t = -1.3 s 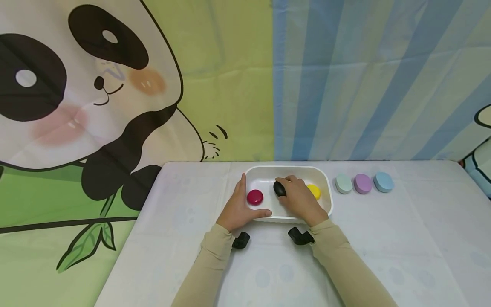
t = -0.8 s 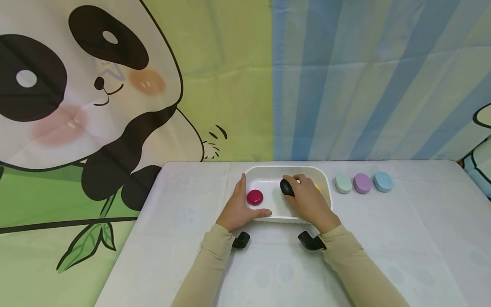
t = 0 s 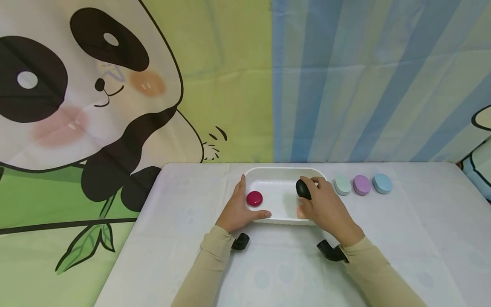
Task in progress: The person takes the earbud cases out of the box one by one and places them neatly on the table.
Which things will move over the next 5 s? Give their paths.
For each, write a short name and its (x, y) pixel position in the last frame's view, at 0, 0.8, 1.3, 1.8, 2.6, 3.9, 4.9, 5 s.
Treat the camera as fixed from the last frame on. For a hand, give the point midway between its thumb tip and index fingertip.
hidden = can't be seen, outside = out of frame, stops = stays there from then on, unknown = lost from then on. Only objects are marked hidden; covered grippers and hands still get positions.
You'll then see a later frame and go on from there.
black earbud case: (304, 189) (325, 190) (339, 192) (344, 199) (342, 206) stops
right hand: (300, 189) (322, 191) (337, 192) (343, 198) (339, 205) (332, 194) (301, 202) (299, 204)

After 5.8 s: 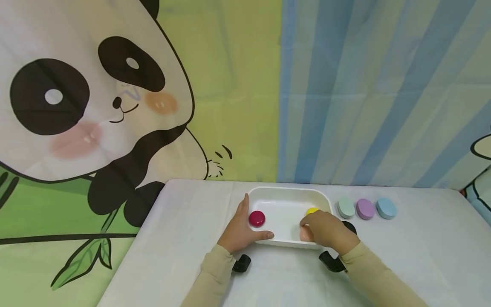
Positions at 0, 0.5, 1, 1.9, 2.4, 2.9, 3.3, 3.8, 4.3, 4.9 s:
peach earbud case: (308, 234) (304, 230) (302, 229) (308, 220) (317, 216) (332, 217) (343, 219) (356, 223) (366, 226) (369, 228)
right hand: (304, 231) (305, 231) (301, 229) (306, 221) (316, 218) (331, 218) (342, 221) (356, 225) (364, 229) (369, 230)

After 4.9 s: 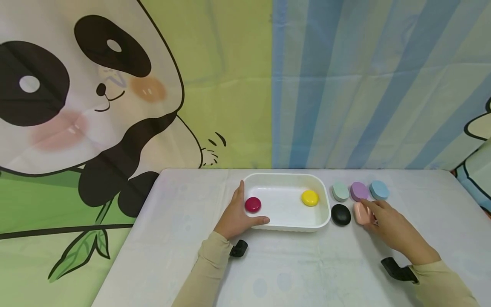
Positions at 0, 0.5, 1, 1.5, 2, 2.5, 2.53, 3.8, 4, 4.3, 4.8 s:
yellow earbud case: (309, 198) (309, 198) (309, 198) (309, 198) (309, 198) (301, 199) (301, 199) (298, 202) (297, 202) (297, 201) (302, 198)
right hand: (362, 214) (363, 215) (360, 209) (336, 199) (313, 197) (306, 196) (306, 196) (301, 200) (299, 202) (299, 201) (303, 200)

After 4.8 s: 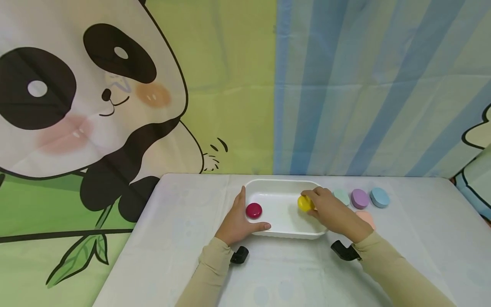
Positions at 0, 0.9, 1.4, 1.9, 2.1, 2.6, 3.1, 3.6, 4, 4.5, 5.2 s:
yellow earbud case: (305, 204) (326, 204) (342, 207) (360, 211) (366, 213) (376, 216) (382, 220) stops
right hand: (304, 206) (325, 207) (343, 210) (361, 214) (368, 216) (377, 218) (383, 221) (385, 220) (379, 219) (355, 208) (320, 201)

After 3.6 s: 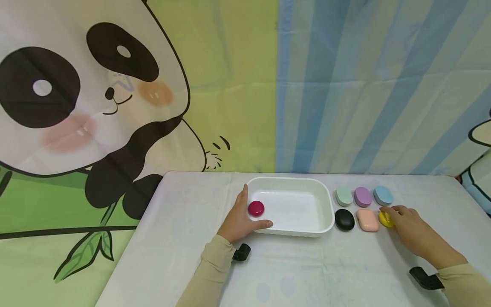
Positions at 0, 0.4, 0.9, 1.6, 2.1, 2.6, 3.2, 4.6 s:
right hand: (389, 218) (382, 218) (357, 206) (322, 199) (293, 200) (276, 201) (262, 204) (254, 213)

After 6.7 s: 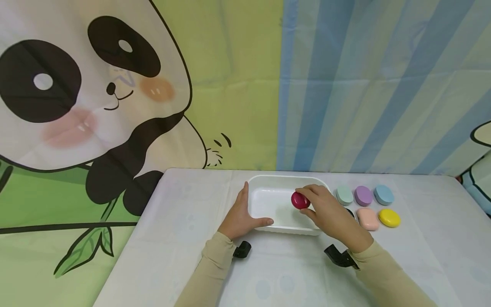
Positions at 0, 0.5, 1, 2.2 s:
crimson earbud case: (300, 200) (315, 205) (332, 213) (347, 238)
right hand: (297, 204) (314, 209) (330, 216) (344, 243)

